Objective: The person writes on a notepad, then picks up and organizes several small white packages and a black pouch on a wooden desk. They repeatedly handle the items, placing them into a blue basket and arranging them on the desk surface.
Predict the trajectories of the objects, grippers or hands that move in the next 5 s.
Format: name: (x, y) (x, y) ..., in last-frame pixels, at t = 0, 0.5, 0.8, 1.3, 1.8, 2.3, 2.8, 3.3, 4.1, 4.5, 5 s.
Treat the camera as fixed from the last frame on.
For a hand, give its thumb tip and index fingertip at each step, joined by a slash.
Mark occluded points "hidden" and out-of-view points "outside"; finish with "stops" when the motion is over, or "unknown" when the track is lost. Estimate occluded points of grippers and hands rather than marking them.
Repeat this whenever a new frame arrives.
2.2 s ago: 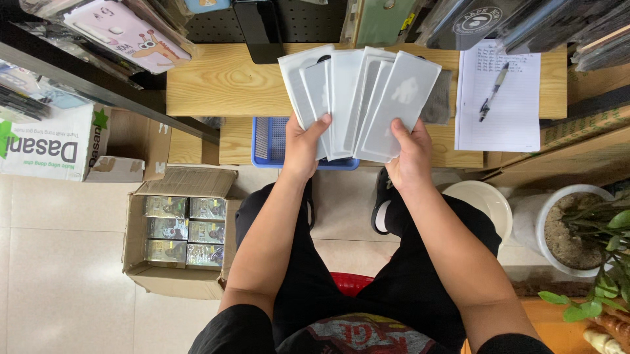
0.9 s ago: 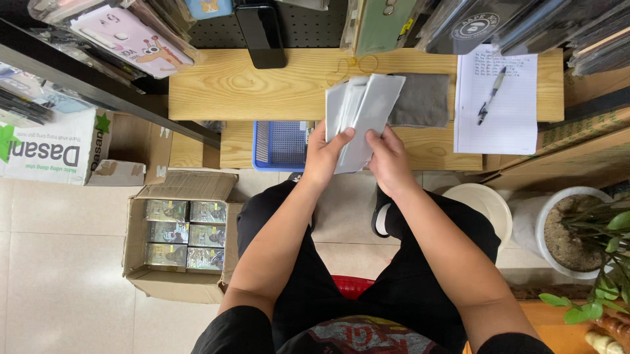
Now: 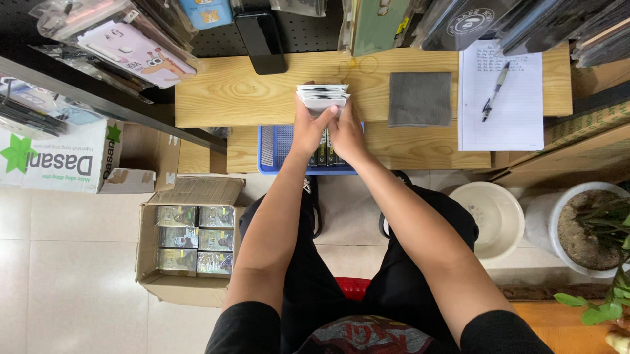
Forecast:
stack of white screen protector sleeves: (323, 98) (302, 106) (319, 103) (300, 99) (307, 95) (305, 88) (309, 88) (309, 86) (306, 92) stops
single white sleeve marked 6P: hidden hidden hidden hidden hidden hidden hidden hidden (353, 118) (378, 112) (344, 148)
left hand: (341, 110)/(312, 85) (325, 102)/(296, 101) (326, 110)/(300, 107) (301, 113)/(287, 108) (309, 109)/(295, 100) (326, 123)/(294, 96) (326, 120)/(297, 98) (318, 119)/(294, 100) (349, 133)/(346, 128) (330, 135)/(307, 118) (316, 123)/(348, 105)
right hand: (331, 117)/(336, 105) (316, 143)/(321, 122) (321, 136)/(325, 135) (344, 98)/(332, 82) (384, 67)/(379, 71) (360, 136)/(366, 129) (387, 142)/(390, 116) (382, 141)/(387, 123) (360, 150)/(361, 152) (380, 144)/(378, 152) (354, 175)/(352, 187)

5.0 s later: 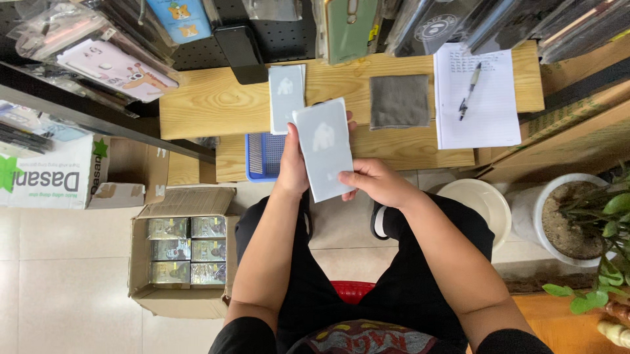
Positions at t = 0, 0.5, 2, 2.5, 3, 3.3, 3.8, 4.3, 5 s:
single white sleeve marked 6P: (325, 149) (319, 153) (362, 180) (372, 186) (377, 192) (376, 194) (335, 139) (354, 136) (351, 138)
black glass screen protector with gorilla print: hidden hidden (382, 138) (399, 138) (410, 136) (467, 122) (373, 166) (388, 160) (386, 161)
left hand: (296, 127)/(327, 108) (292, 134)/(345, 130) (352, 162)/(383, 167) (362, 164)/(398, 188) (365, 168)/(407, 197) (371, 183)/(402, 192) (320, 130)/(324, 119) (286, 136)/(294, 113) (281, 132)/(277, 133)
right hand: (337, 176)/(335, 188) (331, 181)/(326, 184) (393, 142)/(393, 142) (419, 128)/(415, 128) (454, 117)/(409, 99) (529, 98)/(496, 77) (381, 134)/(360, 125) (401, 127)/(378, 120) (396, 127)/(377, 120)

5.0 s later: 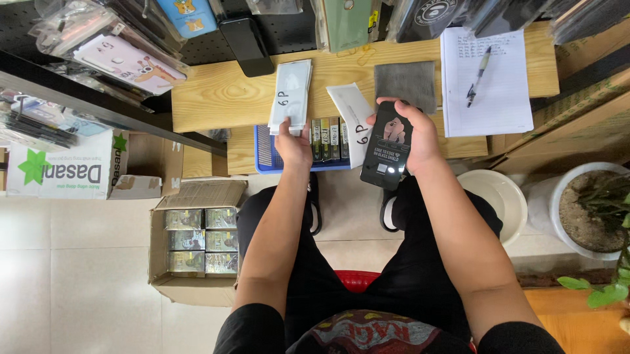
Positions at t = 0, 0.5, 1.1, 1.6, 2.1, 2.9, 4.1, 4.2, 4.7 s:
stack of white screen protector sleeves: (290, 96) (293, 92) (291, 77) stops
single white sleeve marked 6P: (352, 123) (353, 121) (351, 117) (344, 121) (366, 200) (342, 190) (339, 194) (335, 196) (308, 178)
black glass screen protector with gorilla print: (388, 146) (388, 144) (386, 140) (382, 147) (383, 149) (350, 143) (349, 147) (353, 150) (316, 123)
left hand: (287, 121)/(283, 122) (296, 122)/(286, 135) (289, 116)/(282, 123) (343, 117)/(358, 119) (360, 137)/(392, 151) (330, 125)/(369, 127) (324, 128)/(362, 134) (333, 134)/(370, 140) (289, 109)/(336, 106)
right hand: (397, 111)/(379, 105) (399, 109)/(380, 104) (404, 103)/(379, 100) (410, 100)/(368, 106) (422, 94)/(371, 102) (368, 141)/(364, 103) (364, 149)/(349, 116) (373, 140)/(362, 104) (319, 206)/(302, 173)

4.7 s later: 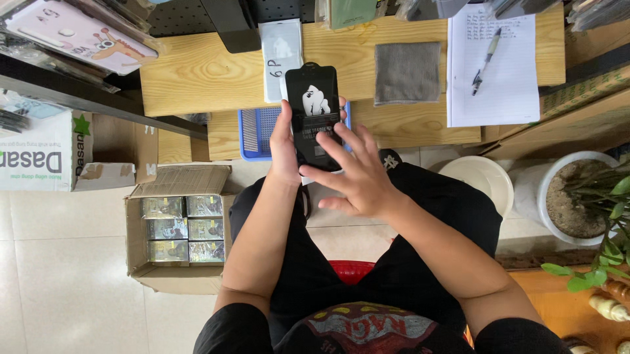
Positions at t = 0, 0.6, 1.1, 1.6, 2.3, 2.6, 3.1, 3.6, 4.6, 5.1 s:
single white sleeve marked 6P: (307, 179) (331, 195) (328, 183) (329, 189) (332, 198) (334, 194) (326, 192) (337, 116) (328, 181) (318, 161)
black glass screen protector with gorilla print: (316, 117) (350, 143) (331, 126) (314, 118) (356, 151) (349, 145) (342, 138) (350, 144) (329, 125) (298, 107)
left hand: (284, 100)/(338, 97) (327, 118)/(366, 120) (304, 108)/(350, 110) (278, 98)/(340, 97) (341, 129)/(375, 149) (337, 124)/(363, 124) (322, 119)/(357, 117) (336, 126)/(364, 119) (298, 105)/(341, 105) (265, 93)/(316, 77)
right hand: (321, 211)/(300, 175) (366, 153)/(347, 112) (358, 172)/(343, 122) (318, 214)/(294, 185) (378, 144)/(368, 96) (347, 159)/(337, 113) (365, 133)/(364, 87) (348, 151)/(349, 103) (362, 145)/(356, 101) (344, 165)/(331, 129)

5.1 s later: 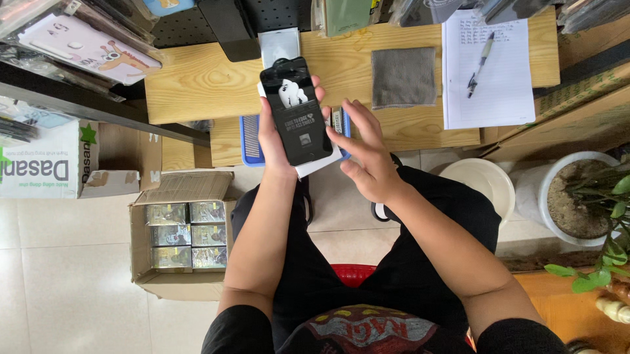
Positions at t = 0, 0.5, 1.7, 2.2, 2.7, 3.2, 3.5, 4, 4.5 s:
single white sleeve marked 6P: (317, 164) (318, 154) (314, 161) (316, 172) (332, 146) (349, 151) (323, 185) (301, 186) (324, 201)
black glass screen protector with gorilla print: (296, 112) (293, 108) (299, 116) (308, 120) (345, 136) (363, 149) (319, 131) (315, 130) (337, 149)
left hand: (264, 99)/(313, 83) (256, 99)/(288, 76) (264, 106)/(307, 89) (284, 107)/(296, 88) (341, 140)/(327, 92) (369, 172)/(355, 102) (296, 98)/(340, 88) (282, 104)/(307, 80) (312, 113)/(352, 109)
right hand: (342, 167)/(328, 133) (326, 196)/(311, 159) (337, 190)/(325, 155) (333, 208)/(315, 176) (365, 176)/(340, 145) (392, 138)/(371, 106) (338, 193)/(318, 153) (317, 221)/(295, 188) (360, 161)/(339, 123)

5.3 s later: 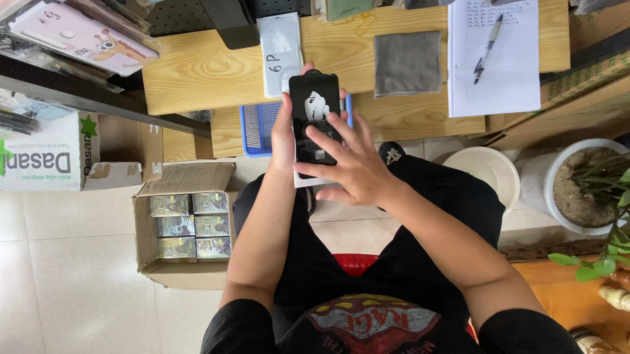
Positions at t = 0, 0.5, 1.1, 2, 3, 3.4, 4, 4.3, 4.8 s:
single white sleeve marked 6P: (308, 180) (327, 197) (335, 196) (351, 115) (342, 145) (346, 148) (343, 125) stops
black glass screen protector with gorilla print: (316, 120) (344, 149) (350, 148) (369, 129) (391, 128) (389, 125) (381, 120) (397, 114) (431, 104)
left hand: (284, 98)/(313, 72) (331, 120)/(360, 124) (340, 120)/(358, 98) (351, 124)/(350, 89) (350, 125)/(362, 119) (353, 125)/(363, 123) (351, 120)/(351, 107) (334, 114)/(348, 117) (335, 114)/(326, 138)
right hand: (316, 205)/(294, 175) (352, 162)/(331, 122) (353, 151)/(345, 102) (392, 103)/(380, 80) (429, 97)/(382, 75) (422, 91)/(377, 73) (393, 110)/(383, 76) (425, 85)/(399, 63) (476, 68)/(439, 46)

